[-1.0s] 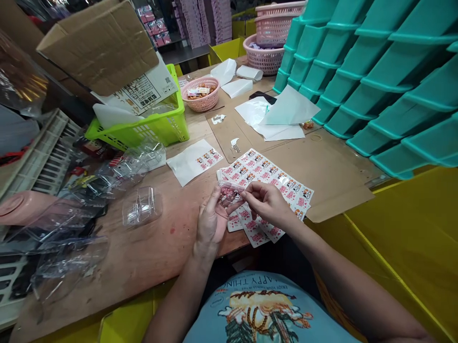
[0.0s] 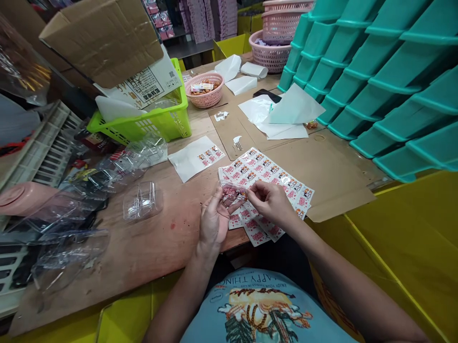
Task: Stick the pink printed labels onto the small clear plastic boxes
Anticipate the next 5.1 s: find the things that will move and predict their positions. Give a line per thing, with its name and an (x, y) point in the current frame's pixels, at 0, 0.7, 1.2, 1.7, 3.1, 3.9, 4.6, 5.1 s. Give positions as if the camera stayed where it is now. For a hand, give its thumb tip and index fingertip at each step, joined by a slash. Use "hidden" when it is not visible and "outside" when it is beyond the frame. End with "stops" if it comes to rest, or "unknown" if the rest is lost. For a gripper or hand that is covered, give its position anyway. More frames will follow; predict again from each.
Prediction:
small clear plastic box: (232, 197) (252, 194) hidden hidden hidden hidden hidden hidden
pink printed label: (233, 196) (251, 197) hidden hidden hidden hidden hidden hidden
white backing sheet with a few labels: (196, 158) (196, 158) (194, 156) (209, 163) (243, 198) (184, 201) stops
small clear plastic box: (151, 199) (151, 199) (151, 199) (151, 199) (151, 199) (151, 199) (151, 199) (125, 203)
small clear plastic box: (133, 206) (133, 206) (133, 206) (133, 206) (133, 206) (133, 206) (133, 206) (141, 198)
pink printed label: hidden hidden hidden hidden (222, 167) (227, 166) (245, 174) (213, 146)
left hand: (223, 188)/(228, 187) (240, 184)/(251, 180) (208, 176)/(208, 161) (224, 183)/(236, 172) (218, 179)/(220, 180) (227, 184)/(232, 164) (202, 203)/(194, 179) (124, 200)/(127, 202)
right hand: (246, 191)/(253, 201) (267, 187)/(259, 174) unknown

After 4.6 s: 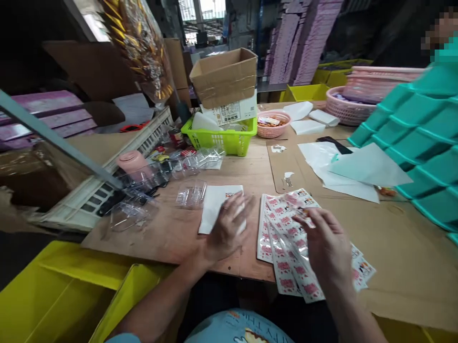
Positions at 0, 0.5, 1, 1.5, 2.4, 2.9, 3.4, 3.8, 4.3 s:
small clear plastic box: (198, 194) (183, 189) (247, 205) (263, 220) (261, 223) (265, 225) stops
small clear plastic box: (184, 197) (196, 191) (217, 191) stops
pink printed label: (301, 212) (282, 176) (291, 171) (269, 225) (265, 227) (272, 227) stops
left hand: (247, 218)/(254, 196) (190, 188)/(189, 190) (248, 206)/(255, 207) (267, 227)/(268, 217) (263, 230)/(267, 218) (266, 231)/(268, 217) (272, 234)/(272, 223) stops
right hand: (309, 210)/(308, 211) (265, 220)/(283, 191) (253, 221)/(283, 178) (298, 262)/(279, 234) (290, 260)/(278, 236) (288, 238)/(287, 238) (288, 237)/(287, 235) (286, 236)/(286, 236) (284, 234)/(285, 237)

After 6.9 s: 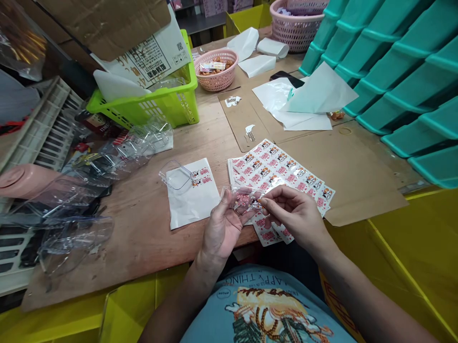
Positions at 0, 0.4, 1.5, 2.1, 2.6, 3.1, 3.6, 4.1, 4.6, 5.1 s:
pink printed label: (247, 200) (247, 201) (257, 228) (254, 205) (253, 203) (252, 205) (263, 196) (272, 213) (251, 204) (249, 204)
left hand: (230, 190)/(244, 188) (229, 191)/(240, 189) (236, 196)/(248, 193) (237, 192)/(252, 192) (237, 192)/(249, 191) (235, 193)/(250, 191) (227, 193)/(239, 191) (230, 193)/(243, 191) stops
right hand: (260, 200)/(267, 205) (258, 199)/(266, 204) (265, 239)/(254, 233) (268, 206)/(272, 207) (266, 204)/(271, 206) (263, 202)/(267, 207) (272, 198)/(273, 203) (291, 222)/(291, 221) (263, 205)/(271, 207) (262, 206)/(270, 207)

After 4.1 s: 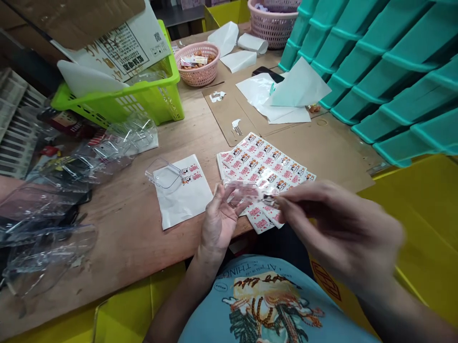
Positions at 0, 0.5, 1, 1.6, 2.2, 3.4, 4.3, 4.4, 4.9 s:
pink printed label: (263, 198) (243, 194) (241, 194) (239, 193) (242, 195) (248, 193) (253, 197) (249, 194) (243, 192)
right hand: (281, 205)/(281, 203) (254, 193)/(262, 195) (254, 195)/(261, 195) (250, 192)/(258, 195) (252, 190)/(260, 195) (259, 195)/(262, 199) (271, 199)/(276, 203) (261, 192)/(268, 196) (254, 191)/(263, 194)

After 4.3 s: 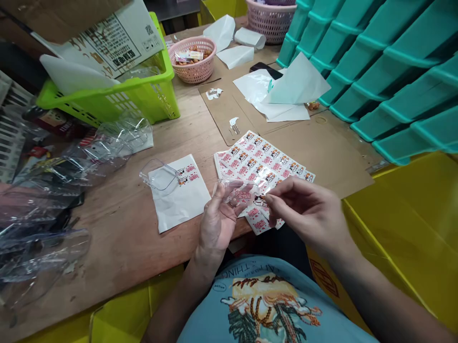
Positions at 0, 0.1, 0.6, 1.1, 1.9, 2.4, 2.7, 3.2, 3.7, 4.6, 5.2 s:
pink printed label: (253, 199) (248, 195) (241, 193) (257, 211) (248, 198) (247, 193) (244, 192) stops
right hand: (272, 202)/(277, 206) (260, 193)/(268, 198) (254, 193)/(262, 195) (269, 224)/(265, 218) (265, 205)/(259, 204) (265, 191)/(266, 193) (258, 189)/(261, 190) (253, 189)/(260, 194) (257, 193)/(260, 196) (257, 188)/(262, 191) (255, 189)/(260, 192)

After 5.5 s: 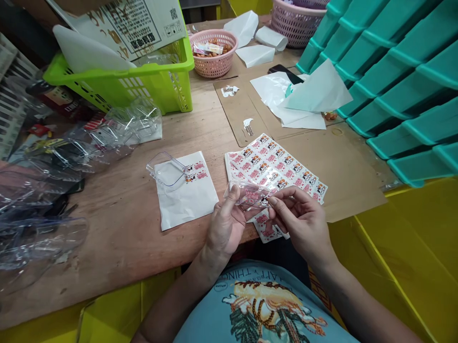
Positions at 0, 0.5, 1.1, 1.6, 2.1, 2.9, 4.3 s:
small clear plastic box: (247, 198) (248, 199) (249, 198) (252, 198) (253, 197) (251, 198) (255, 203)
pink printed label: (257, 198) (257, 200) (259, 200) (268, 210) (261, 199) stops
right hand: (271, 198)/(277, 203) (268, 198)/(275, 204) (271, 203)/(274, 207) (288, 220)/(288, 221) (274, 199)/(280, 204) (280, 206)/(282, 208) (273, 199)/(276, 206)

